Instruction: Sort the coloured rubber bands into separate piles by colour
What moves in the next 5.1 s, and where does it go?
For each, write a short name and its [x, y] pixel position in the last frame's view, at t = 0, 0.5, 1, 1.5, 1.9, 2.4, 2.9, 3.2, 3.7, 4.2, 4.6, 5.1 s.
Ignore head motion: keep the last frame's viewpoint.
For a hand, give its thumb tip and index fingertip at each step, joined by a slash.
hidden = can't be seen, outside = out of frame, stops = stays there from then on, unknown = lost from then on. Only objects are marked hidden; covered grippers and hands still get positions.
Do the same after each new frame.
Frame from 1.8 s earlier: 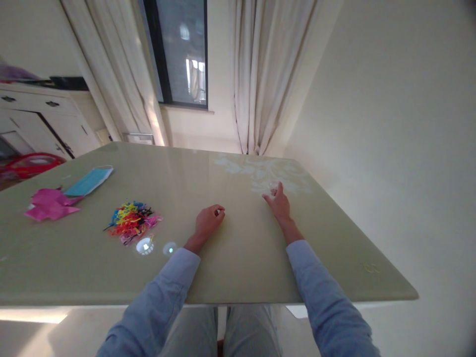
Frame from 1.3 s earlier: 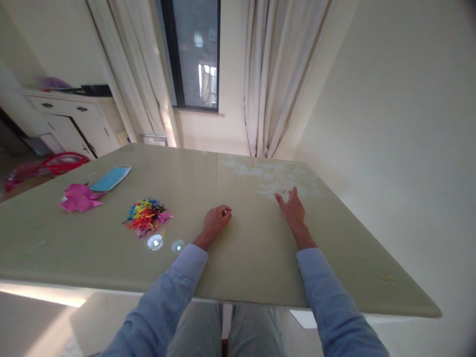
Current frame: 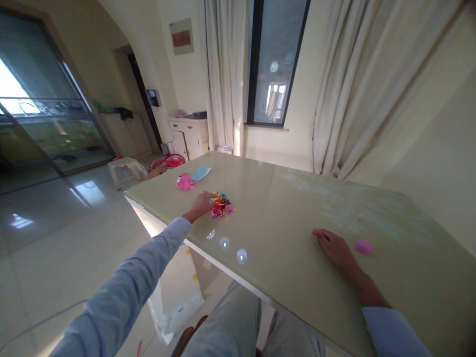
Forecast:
pile of mixed coloured rubber bands: [220, 205] [220, 205] [220, 205] [220, 205] [220, 205] [223, 204] [224, 205] [229, 209] [226, 209] stops
left hand: [214, 202]/[216, 198] [214, 201]/[215, 202] [211, 200]/[212, 201] [209, 201]/[210, 202] [212, 194]/[212, 191] [234, 212]/[235, 205] [234, 217]/[244, 205] [233, 219]/[236, 206] [218, 199]/[216, 193] [213, 198]/[215, 190] [228, 205]/[230, 203] [231, 210]/[232, 213]

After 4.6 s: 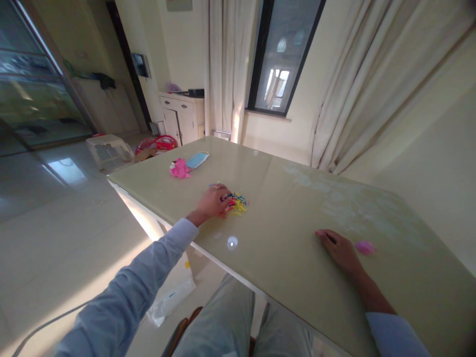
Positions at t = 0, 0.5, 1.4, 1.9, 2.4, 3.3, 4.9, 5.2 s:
yellow rubber band: hidden hidden hidden hidden hidden hidden [374, 261] [380, 271]
left hand: [229, 197]/[230, 196] [231, 203]/[232, 206] [225, 195]/[227, 196] [230, 203]/[229, 204] [229, 201]/[228, 202] [231, 203]/[227, 207] [376, 258]/[373, 262] [376, 264]/[374, 268]
right hand: [318, 232]/[316, 235] [318, 233]/[315, 236] [318, 233]/[316, 236] [318, 233]/[315, 235] [318, 233]/[315, 235] [318, 234]/[315, 235] [290, 261]/[281, 252] [304, 273]/[296, 267]

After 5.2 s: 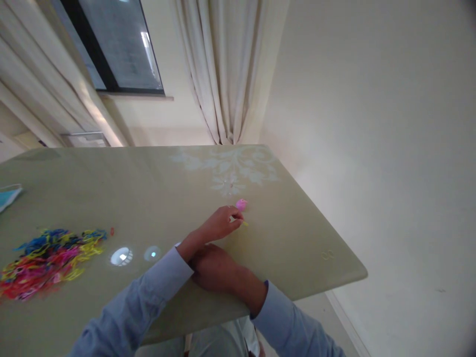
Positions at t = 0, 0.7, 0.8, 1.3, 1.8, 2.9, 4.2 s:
yellow rubber band: [245, 223] [232, 228] [231, 228] hidden hidden [224, 251] [224, 251]
left hand: [241, 220]/[242, 223] [232, 221]/[232, 225] [232, 223]/[232, 227] [229, 219]/[228, 225] [240, 232]/[238, 235] [230, 243]/[234, 240] [209, 248]/[214, 247]
right hand: [190, 272]/[186, 269] [245, 233]/[243, 232] [245, 231]/[244, 234] [262, 213]/[261, 225] [274, 213]/[276, 217] [271, 218]/[278, 211] [271, 212]/[286, 192]

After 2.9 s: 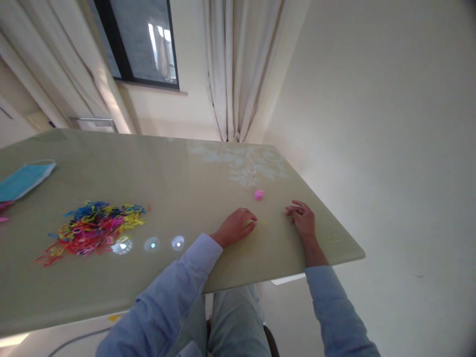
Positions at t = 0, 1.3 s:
left hand: [254, 223]/[256, 222] [235, 226]/[238, 227]
right hand: [287, 205]/[291, 201] [287, 201]/[299, 186]

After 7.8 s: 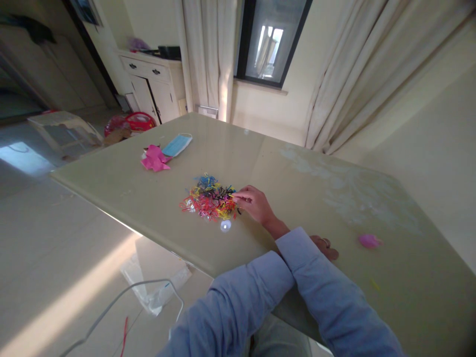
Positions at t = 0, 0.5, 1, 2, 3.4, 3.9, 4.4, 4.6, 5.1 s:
yellow rubber band: [231, 195] [260, 195] [383, 263] [384, 285] stops
orange rubber band: hidden hidden hidden hidden hidden hidden hidden [199, 196] [228, 213]
left hand: [327, 267]/[325, 261] [328, 259]/[328, 260] [326, 252]/[329, 257] [320, 245]/[322, 246] [205, 204]/[210, 204] [202, 203]/[205, 202] [204, 202]/[207, 204] [200, 197]/[202, 198] [226, 211]/[225, 216]
right hand: [234, 199]/[230, 196] [263, 201]/[261, 196] [386, 274]/[378, 263] [390, 294]/[381, 281] unknown

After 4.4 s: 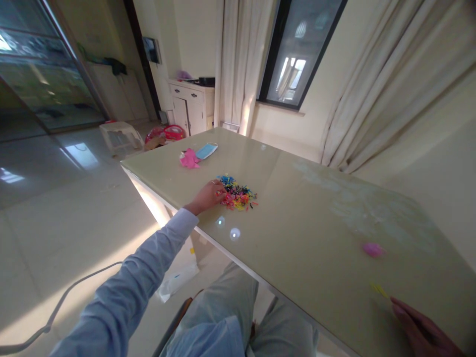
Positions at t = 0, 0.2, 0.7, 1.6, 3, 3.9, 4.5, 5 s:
orange rubber band: hidden [222, 187] [245, 194] [298, 210] [385, 262] [398, 287] [387, 280] [333, 232]
left hand: [225, 194]/[226, 196] [223, 188]/[224, 189] [244, 191]/[243, 197] [295, 209]/[291, 218] [386, 270]/[379, 274] [402, 292]/[392, 287] [381, 281]/[384, 285] [336, 239]/[327, 234]

